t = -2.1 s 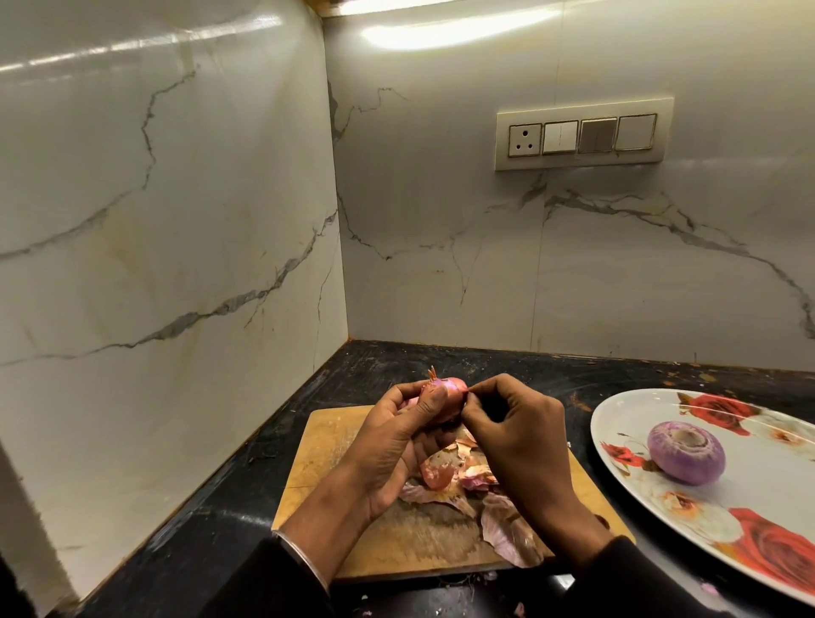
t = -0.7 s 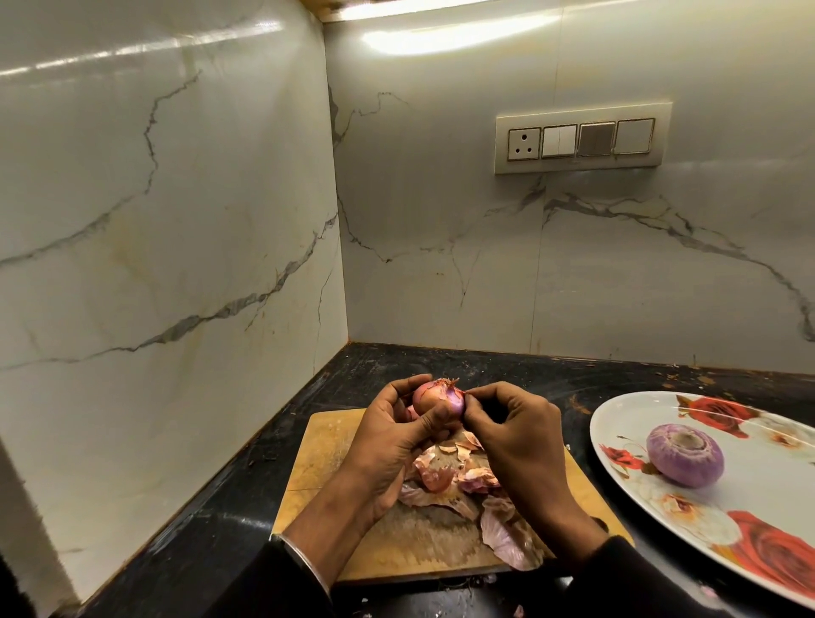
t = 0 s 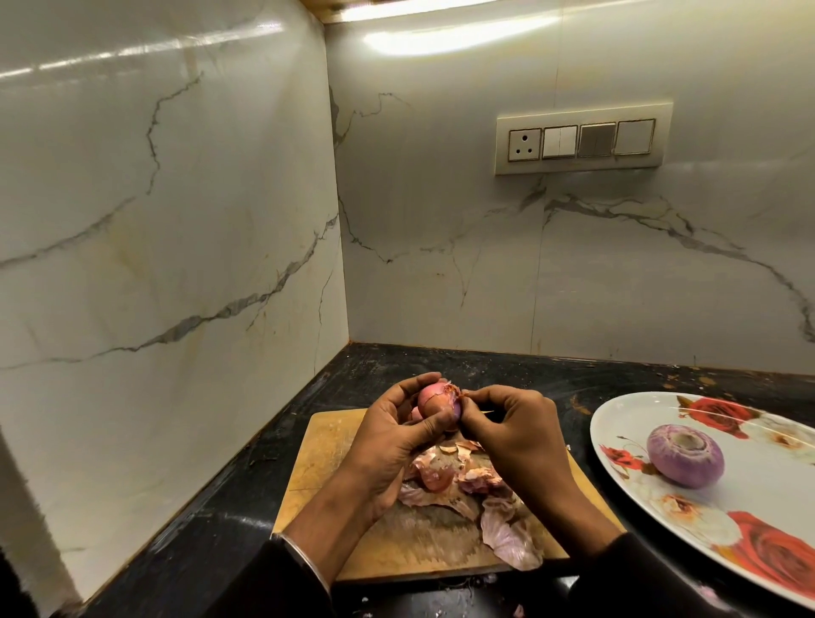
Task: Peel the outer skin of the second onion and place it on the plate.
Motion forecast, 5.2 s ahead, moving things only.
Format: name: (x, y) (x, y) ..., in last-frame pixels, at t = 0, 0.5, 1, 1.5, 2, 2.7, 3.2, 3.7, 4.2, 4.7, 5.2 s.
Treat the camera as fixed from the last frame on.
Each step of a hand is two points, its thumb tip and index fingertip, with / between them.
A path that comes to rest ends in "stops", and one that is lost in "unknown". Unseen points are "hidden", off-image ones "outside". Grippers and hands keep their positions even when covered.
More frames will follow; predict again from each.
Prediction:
left hand: (453, 424)/(443, 383) (452, 418)/(444, 382) (446, 413)/(436, 383) (453, 418)/(444, 386) (443, 404)/(440, 381) (442, 401)/(444, 383) (438, 398)/(444, 383) (439, 401)/(447, 384) (442, 399)/(443, 378) (418, 388)/(439, 375) (442, 392)/(436, 385)
right hand: (461, 402)/(457, 394) (469, 400)/(466, 397) (463, 396)/(461, 391) (472, 394)/(470, 392) (483, 392)/(467, 381) (469, 400)/(464, 395) (461, 392)/(458, 384) (474, 391)/(470, 391) (479, 389)/(473, 385) (452, 396)/(450, 377) (462, 411)/(455, 406)

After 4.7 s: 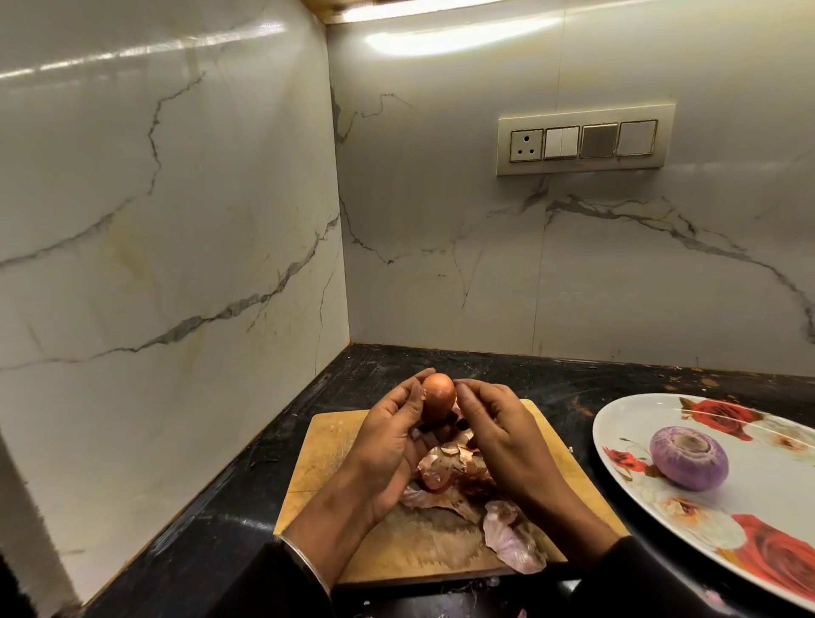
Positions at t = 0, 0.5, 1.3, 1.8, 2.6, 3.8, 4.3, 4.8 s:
small red onion: (438, 396) (440, 401) (444, 409) (433, 409) (433, 404) (409, 395) (422, 392) (436, 395)
left hand: (420, 389)/(441, 376) (444, 393)/(438, 386) (446, 395)/(464, 398) (436, 388)/(455, 393) (424, 377)/(458, 400) (404, 371)/(427, 385) (439, 407)/(422, 371) (461, 426)/(429, 374)
right hand: (455, 398)/(452, 378) (464, 412)/(457, 408) (473, 402)/(464, 404) (443, 417)/(443, 393) (451, 394)/(451, 421) (456, 406)/(451, 430) (454, 409)/(441, 401) (450, 394)/(453, 376)

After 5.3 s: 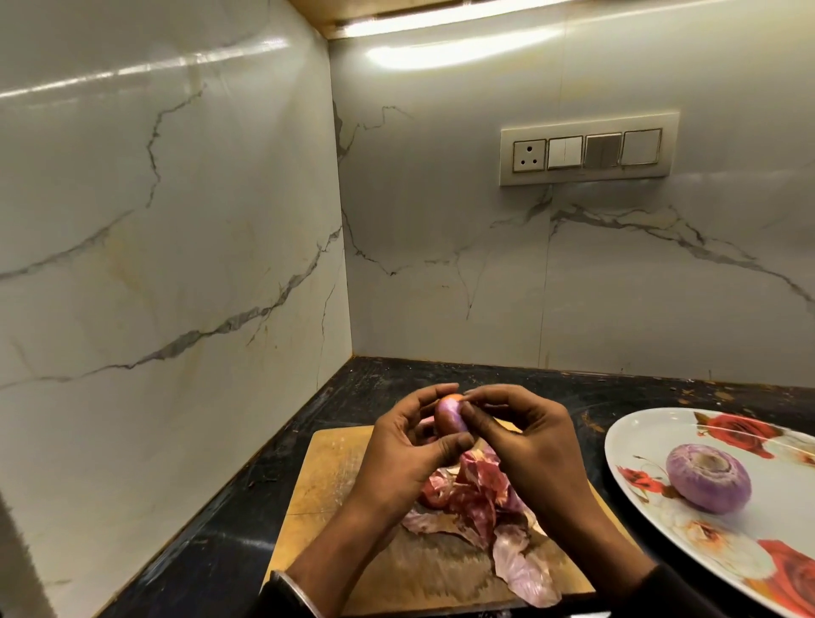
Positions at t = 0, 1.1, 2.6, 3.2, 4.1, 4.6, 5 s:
left hand: (471, 449)/(456, 394) (467, 441)/(459, 401) (458, 427)/(458, 395) (459, 425)/(461, 397) (438, 408)/(450, 395) (421, 400)/(440, 391) (431, 405)/(447, 392)
right hand: (467, 415)/(466, 399) (475, 415)/(473, 407) (471, 409)/(468, 399) (478, 409)/(474, 401) (503, 396)/(494, 393) (480, 407)/(465, 401) (472, 412)/(466, 399)

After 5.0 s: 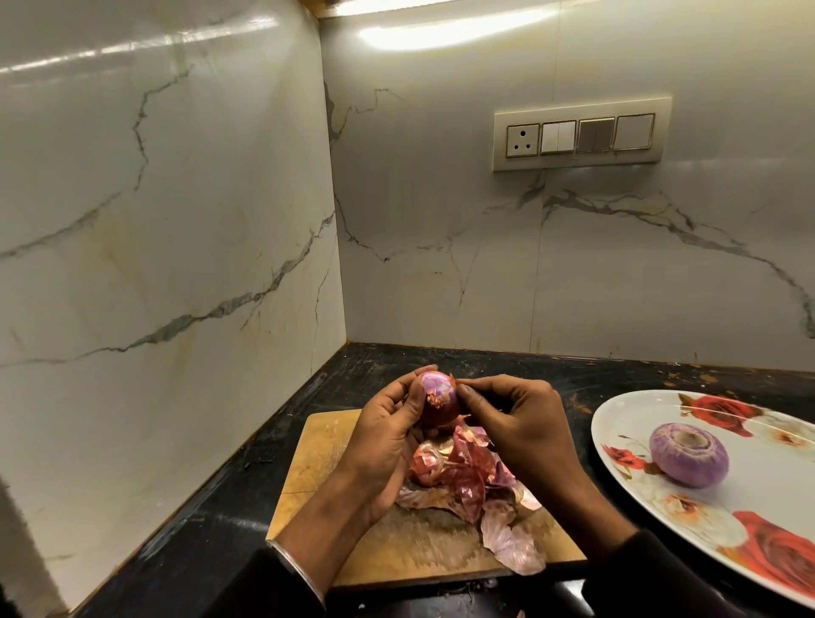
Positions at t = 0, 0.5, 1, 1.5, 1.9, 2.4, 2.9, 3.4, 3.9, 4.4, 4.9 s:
left hand: (422, 388)/(438, 375) (431, 394)/(442, 379) (424, 381)/(439, 370) (430, 386)/(431, 372) (414, 382)/(425, 371) (427, 388)/(429, 367) (440, 404)/(434, 373) (446, 417)/(434, 380) (446, 417)/(433, 381) (441, 397)/(444, 374) (423, 387)/(437, 369)
right hand: (462, 394)/(457, 381) (460, 399)/(461, 388) (467, 388)/(460, 383) (487, 385)/(479, 387) (462, 411)/(457, 400) (454, 393)/(455, 371) (457, 393)/(454, 384) (458, 399)/(453, 400) (454, 402)/(454, 400) (471, 384)/(468, 384) (482, 376)/(469, 377)

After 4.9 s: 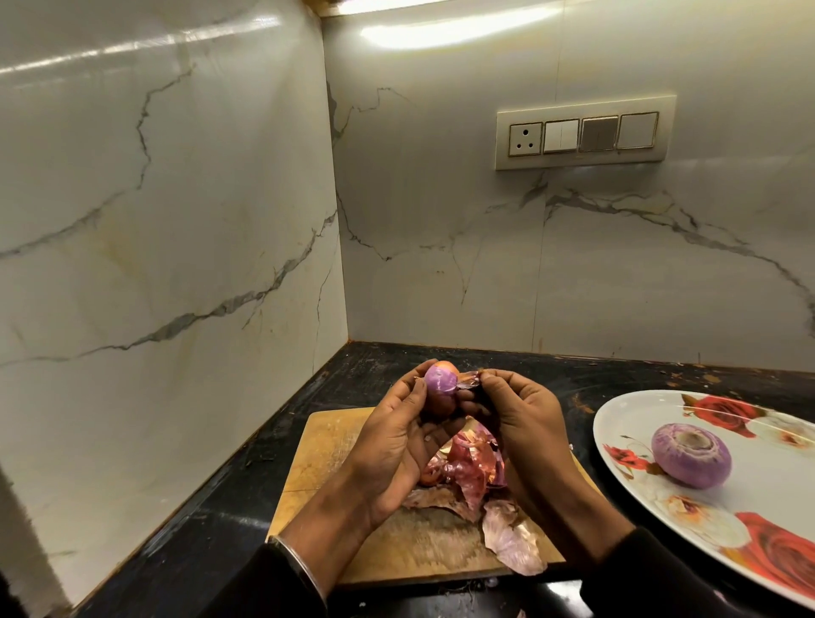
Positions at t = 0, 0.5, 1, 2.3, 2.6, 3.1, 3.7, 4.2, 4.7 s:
small red onion: (442, 386) (443, 390) (448, 395) (445, 389) (424, 374) (433, 384) (440, 394) (445, 390) (442, 386)
left hand: (424, 386)/(438, 368) (439, 387)/(445, 364) (444, 394)/(448, 371) (430, 386)/(442, 372) (420, 383)/(422, 360) (445, 411)/(433, 367) (458, 425)/(438, 380) (452, 411)/(437, 371) (438, 392)/(438, 367)
right hand: (484, 375)/(470, 376) (461, 386)/(462, 379) (494, 392)/(483, 385) (478, 394)/(466, 399) (459, 421)/(443, 407) (459, 385)/(458, 370) (463, 393)/(460, 392) (475, 387)/(474, 385) (485, 384)/(480, 375)

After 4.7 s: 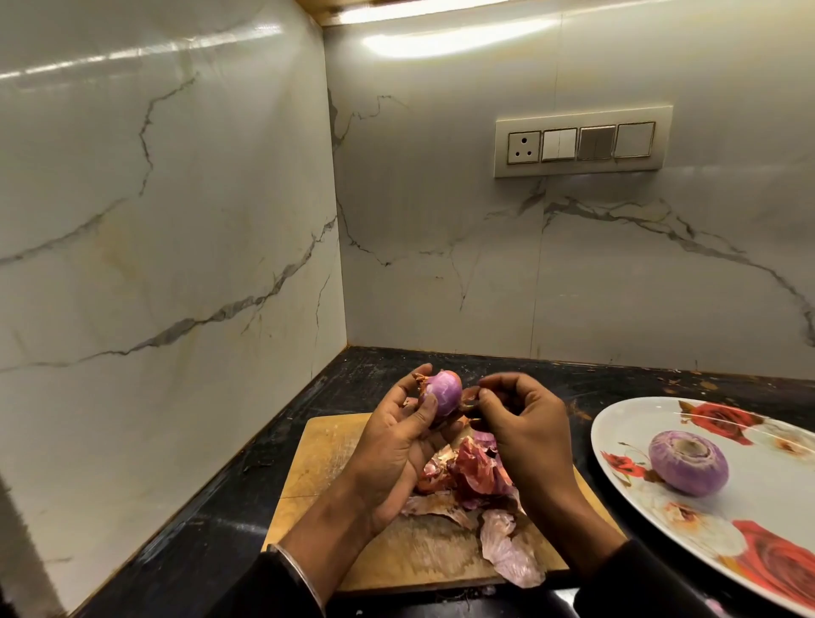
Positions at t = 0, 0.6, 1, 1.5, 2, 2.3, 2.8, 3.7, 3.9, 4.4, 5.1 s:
left hand: (436, 399)/(436, 373) (437, 400)/(441, 378) (439, 406)/(434, 369) (444, 412)/(438, 371) (452, 423)/(440, 379) (449, 414)/(439, 376) (434, 403)/(433, 371) (437, 401)/(434, 375) (434, 400)/(431, 374) (436, 405)/(430, 370) (457, 426)/(444, 381)
right hand: (483, 391)/(478, 381) (479, 394)/(475, 383) (474, 402)/(463, 386) (461, 395)/(459, 387) (460, 407)/(460, 408) (472, 399)/(470, 399) (464, 388)/(465, 396) (457, 398)/(457, 379) (476, 398)/(466, 383) (458, 396)/(458, 388) (470, 403)/(472, 404)

